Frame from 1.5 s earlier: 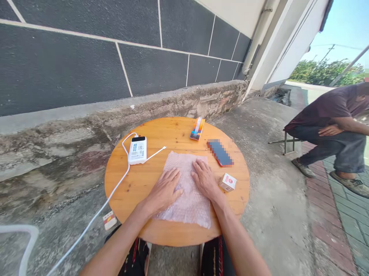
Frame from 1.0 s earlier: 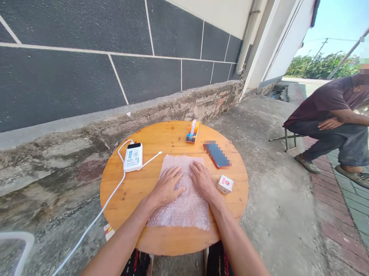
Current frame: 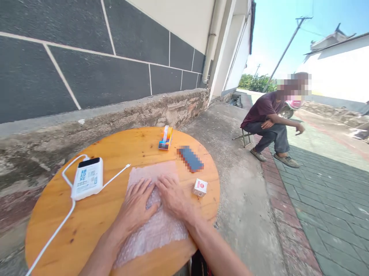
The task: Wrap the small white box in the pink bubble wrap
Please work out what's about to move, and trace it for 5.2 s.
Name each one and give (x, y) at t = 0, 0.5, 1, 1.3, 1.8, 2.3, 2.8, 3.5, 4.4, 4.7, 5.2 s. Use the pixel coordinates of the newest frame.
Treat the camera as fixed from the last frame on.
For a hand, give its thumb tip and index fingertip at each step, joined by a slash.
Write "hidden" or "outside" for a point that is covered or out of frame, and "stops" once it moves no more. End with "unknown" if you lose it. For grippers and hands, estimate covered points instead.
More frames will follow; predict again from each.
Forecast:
left hand: (156, 202)/(156, 184) (155, 194)/(158, 182) (148, 192)/(150, 180) (149, 193)/(148, 181) (151, 199)/(153, 186) (151, 200)/(154, 185) (151, 200)/(153, 187) (150, 201)/(153, 185) (152, 209)/(152, 188) (135, 221)/(138, 205) (150, 230)/(154, 208)
right hand: (163, 191)/(156, 182) (166, 187)/(164, 176) (166, 187)/(164, 177) (166, 187)/(164, 177) (166, 186)/(164, 177) (172, 208)/(168, 195) (163, 210)/(155, 201) (166, 185)/(166, 184) (161, 186)/(160, 176) (161, 186)/(161, 176) (166, 185)/(163, 179)

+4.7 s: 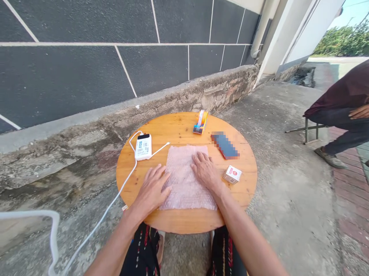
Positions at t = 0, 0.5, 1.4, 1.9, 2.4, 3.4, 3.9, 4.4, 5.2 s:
pink bubble wrap sheet: (187, 176) (187, 176) (186, 180) (182, 183) (180, 176) (177, 176) (178, 176) (179, 175) (182, 170)
small white box with red logo: (232, 175) (232, 175) (228, 173) (179, 175) (185, 176) (182, 179) stops
left hand: (171, 185)/(174, 174) (182, 196)/(186, 181) (175, 198)/(182, 185) (175, 198)/(181, 182) (175, 199)/(178, 186) (175, 196)/(175, 172) (174, 198)/(176, 172) (174, 198)/(176, 172) (171, 204)/(175, 188)
right hand: (193, 164)/(193, 156) (197, 164)/(195, 159) (222, 175)/(222, 162) (181, 179)/(176, 165) (185, 180)/(178, 166) (185, 184)/(176, 173) (184, 184)/(177, 173) (190, 200)/(185, 182) (201, 193)/(196, 194)

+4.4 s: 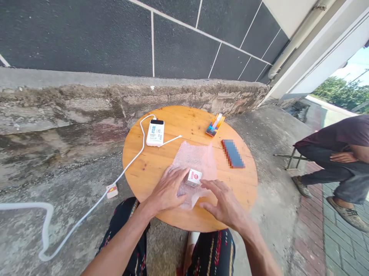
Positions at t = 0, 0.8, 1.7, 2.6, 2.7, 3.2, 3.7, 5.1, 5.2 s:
pink bubble wrap sheet: (193, 172) (198, 170) (196, 174) (200, 171) (200, 171) (199, 174) stops
small white box with red logo: (194, 178) (194, 178) (196, 178) (199, 179) (199, 179) (197, 180) (197, 179) (200, 183) (198, 184)
left hand: (184, 195)/(192, 170) (184, 200)/(191, 185) (184, 197)/(188, 200) (196, 178)/(199, 177) (197, 178)/(199, 178) (188, 195)/(191, 200) (190, 193)/(192, 197) (196, 179)/(200, 172) (196, 177)/(199, 172)
right hand: (203, 201)/(201, 182) (215, 197)/(209, 196) (200, 183)/(196, 171) (215, 186)/(216, 190) (218, 186)/(217, 191) (201, 186)/(197, 171) (201, 184)/(198, 171) (212, 193)/(206, 189) (204, 190)/(199, 187)

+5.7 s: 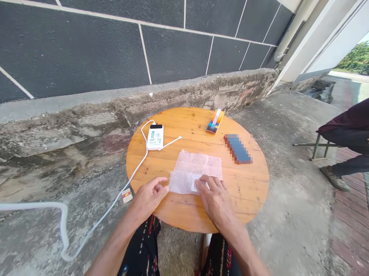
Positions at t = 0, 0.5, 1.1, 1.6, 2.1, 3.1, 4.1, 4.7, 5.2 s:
pink bubble wrap sheet: (196, 173) (198, 173) (198, 174) (199, 173) (201, 173) (207, 172) (207, 178) (209, 180) (211, 180)
small white box with red logo: (196, 183) (196, 184) (196, 184) (196, 184) (195, 184) (201, 185) (201, 187) (202, 189) (205, 190)
left hand: (168, 186)/(167, 181) (175, 185)/(172, 194) (182, 183)/(180, 187) (187, 181)/(185, 182) (190, 183)/(189, 185) (193, 189)/(199, 189) (195, 190)/(199, 196) (196, 190)/(201, 196) (198, 192)/(202, 194)
right hand: (201, 187)/(196, 184) (203, 188)/(194, 183) (198, 192)/(194, 184) (197, 191)/(194, 184) (196, 191)/(193, 184) (200, 191)/(199, 174) (228, 199)/(225, 190) (225, 194)/(223, 190) (219, 193)/(221, 195)

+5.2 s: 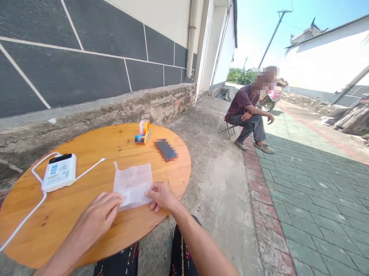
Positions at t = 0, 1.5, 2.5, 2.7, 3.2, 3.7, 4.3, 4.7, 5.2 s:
pink bubble wrap sheet: (133, 186) (124, 185) (128, 186) (129, 185) (127, 185) (126, 184) (123, 184) (118, 184) (116, 185)
left hand: (116, 205)/(122, 205) (118, 204)/(122, 208) (120, 203)/(127, 208) (119, 203)/(128, 207) (120, 205)/(129, 207) (124, 203)/(126, 209) (117, 204)/(128, 199) (111, 204)/(122, 197) (111, 203)/(122, 194)
right hand: (145, 194)/(147, 195) (137, 193)/(144, 195) (138, 191)/(143, 194) (137, 195)/(143, 194) (142, 190)/(144, 194) (140, 190)/(141, 194) (131, 194)/(131, 193) (125, 196)/(123, 194) (123, 201)/(125, 185)

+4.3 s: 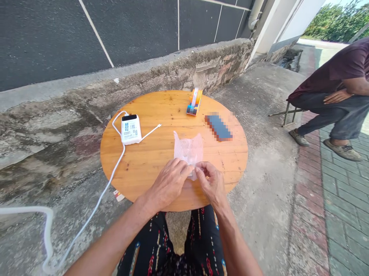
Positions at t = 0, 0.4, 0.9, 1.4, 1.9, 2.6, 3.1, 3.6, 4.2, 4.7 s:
left hand: (185, 174)/(193, 173) (180, 173)/(190, 169) (181, 173)/(190, 167) (181, 173)/(185, 174) (180, 174)/(186, 175) (183, 174)/(185, 172) (185, 175)/(186, 171) (182, 173)/(185, 170) (183, 173)/(186, 175) (183, 171)/(185, 174)
right hand: (197, 169)/(195, 168) (192, 169)/(189, 167) (191, 174)/(192, 158) (193, 173)/(195, 161) (193, 176)/(188, 163) (197, 177)/(199, 157) (193, 176)/(192, 155) (197, 171)/(192, 157) (200, 152)/(195, 156) (195, 151)/(194, 157)

